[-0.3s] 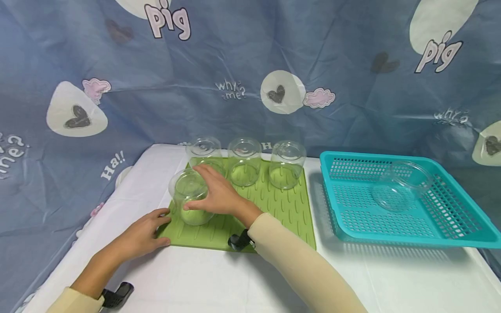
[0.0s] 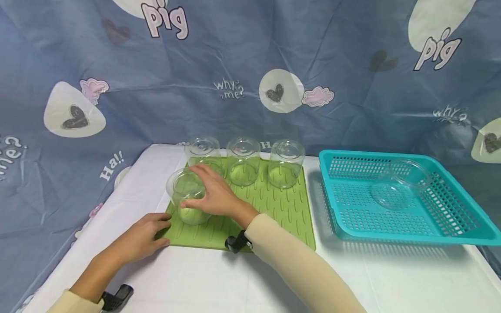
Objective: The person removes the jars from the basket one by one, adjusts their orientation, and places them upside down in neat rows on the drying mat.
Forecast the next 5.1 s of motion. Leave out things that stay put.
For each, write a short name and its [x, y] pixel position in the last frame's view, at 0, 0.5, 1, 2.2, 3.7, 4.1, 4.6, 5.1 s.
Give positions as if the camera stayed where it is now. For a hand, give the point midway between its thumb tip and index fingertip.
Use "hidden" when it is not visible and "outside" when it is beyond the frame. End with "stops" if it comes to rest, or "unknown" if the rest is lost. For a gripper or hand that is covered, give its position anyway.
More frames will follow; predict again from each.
clear plastic jar: [399, 184] [399, 184] [399, 184] [399, 184] [400, 183] [402, 183] [409, 179] [416, 171]
right hand: [179, 186] [179, 187] [206, 190] [378, 166] [407, 173] [408, 176] [413, 169] [418, 160]

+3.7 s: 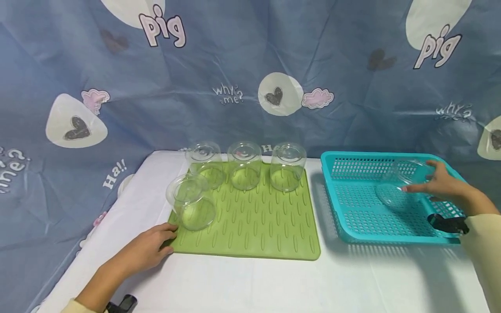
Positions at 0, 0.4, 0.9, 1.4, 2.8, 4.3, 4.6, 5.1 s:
clear plastic jar: [405, 183] [406, 183] [414, 179] [420, 170] [420, 163] [339, 164] [303, 177] [288, 183]
right hand: [411, 173] [413, 176] [417, 169] [422, 160] [419, 151] [332, 159] [299, 172] [284, 178]

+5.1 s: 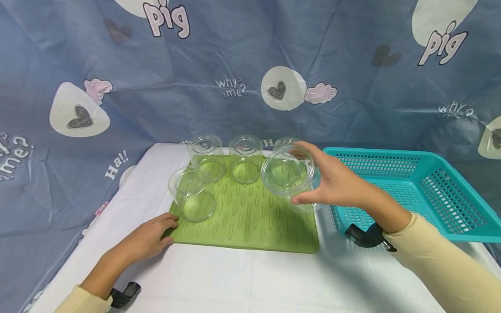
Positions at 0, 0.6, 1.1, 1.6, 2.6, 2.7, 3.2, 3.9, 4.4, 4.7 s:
clear plastic jar: [290, 177] [285, 178] [279, 180] [269, 183] [259, 193] [260, 197] [265, 205] [269, 209] [267, 208] [279, 212]
left hand: [171, 233] [143, 194] [198, 179] [243, 181] [252, 193] [252, 195] [251, 201] [238, 202] [236, 196] [226, 204]
right hand: [285, 172] [280, 176] [272, 178] [259, 184] [251, 194] [253, 198] [261, 207] [278, 209] [284, 205] [290, 208]

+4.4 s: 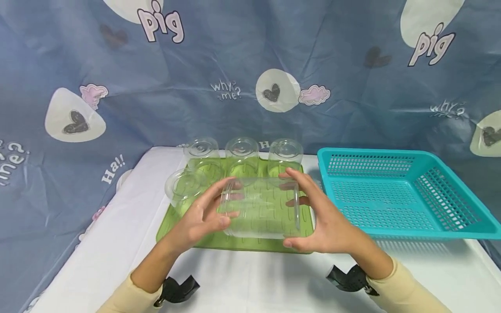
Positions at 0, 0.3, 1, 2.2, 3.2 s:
clear plastic jar: [261, 208] [273, 212] [301, 191] [286, 201] [285, 200]
left hand: [230, 197] [220, 205] [156, 221] [169, 232] [170, 234]
right hand: [277, 204] [283, 208] [299, 188] [279, 198] [274, 195]

